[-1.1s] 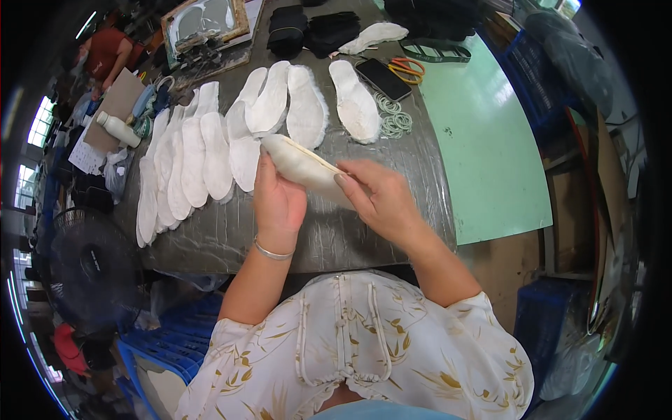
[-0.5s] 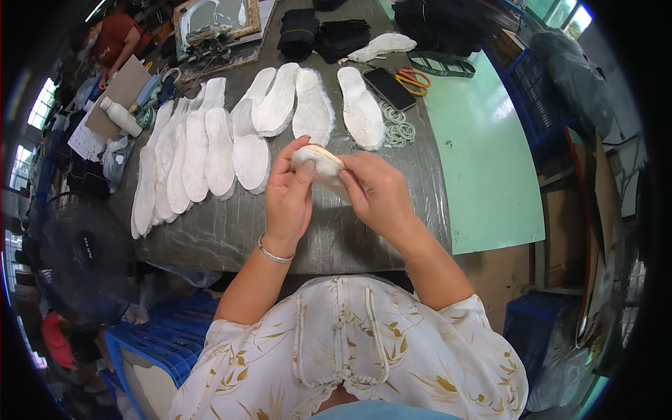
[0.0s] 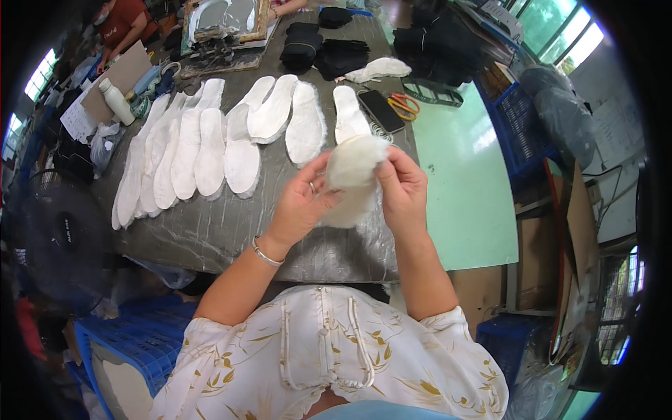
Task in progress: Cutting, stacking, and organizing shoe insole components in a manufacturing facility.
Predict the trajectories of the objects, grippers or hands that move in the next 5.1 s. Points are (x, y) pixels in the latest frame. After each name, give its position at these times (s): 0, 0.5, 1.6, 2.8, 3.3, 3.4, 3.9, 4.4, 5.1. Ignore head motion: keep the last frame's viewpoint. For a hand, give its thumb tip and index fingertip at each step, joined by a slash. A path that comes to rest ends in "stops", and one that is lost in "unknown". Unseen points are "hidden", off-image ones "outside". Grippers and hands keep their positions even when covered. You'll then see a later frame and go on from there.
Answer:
beige insole with white fleece lining: (352, 178) (301, 213) (368, 166) (444, 159) (445, 151) stops
white fleece insole with brownish stain: (351, 118) (351, 118) (351, 118) (351, 118) (351, 118) (351, 118) (341, 141) (323, 204) (328, 204)
left hand: (338, 191)/(331, 157) (323, 243)/(326, 212) (251, 227)/(227, 198) (280, 230)/(273, 205) (282, 234)/(275, 211) (283, 234)/(275, 211) (284, 231)/(277, 210) (262, 242)/(253, 224) (316, 261)/(316, 256)
right hand: (374, 164)/(365, 154) (340, 225)/(343, 191) (407, 193)/(404, 178) (455, 192)/(464, 179) (429, 152)/(428, 142) (385, 148)/(389, 138) (343, 185)/(348, 183) (335, 231)/(330, 219) (360, 222)/(359, 214)

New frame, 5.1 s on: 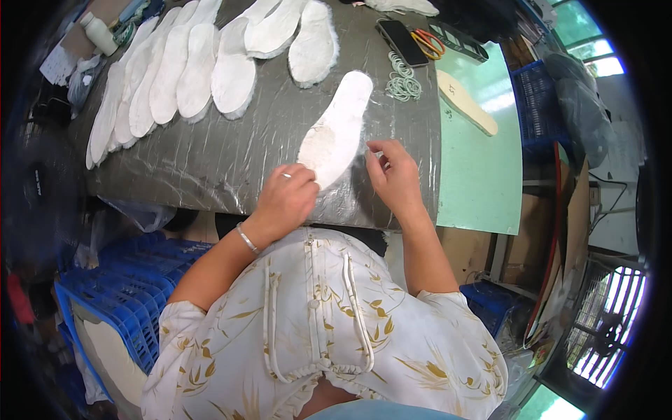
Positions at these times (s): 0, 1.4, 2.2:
white fleece insole with brownish stain: (336, 130) (340, 143) (324, 165)
left hand: (312, 198)/(314, 191) (339, 84)/(356, 72) (258, 142)/(255, 140)
right hand: (369, 157)/(369, 148) (371, 199)/(366, 210) (397, 177)/(397, 181)

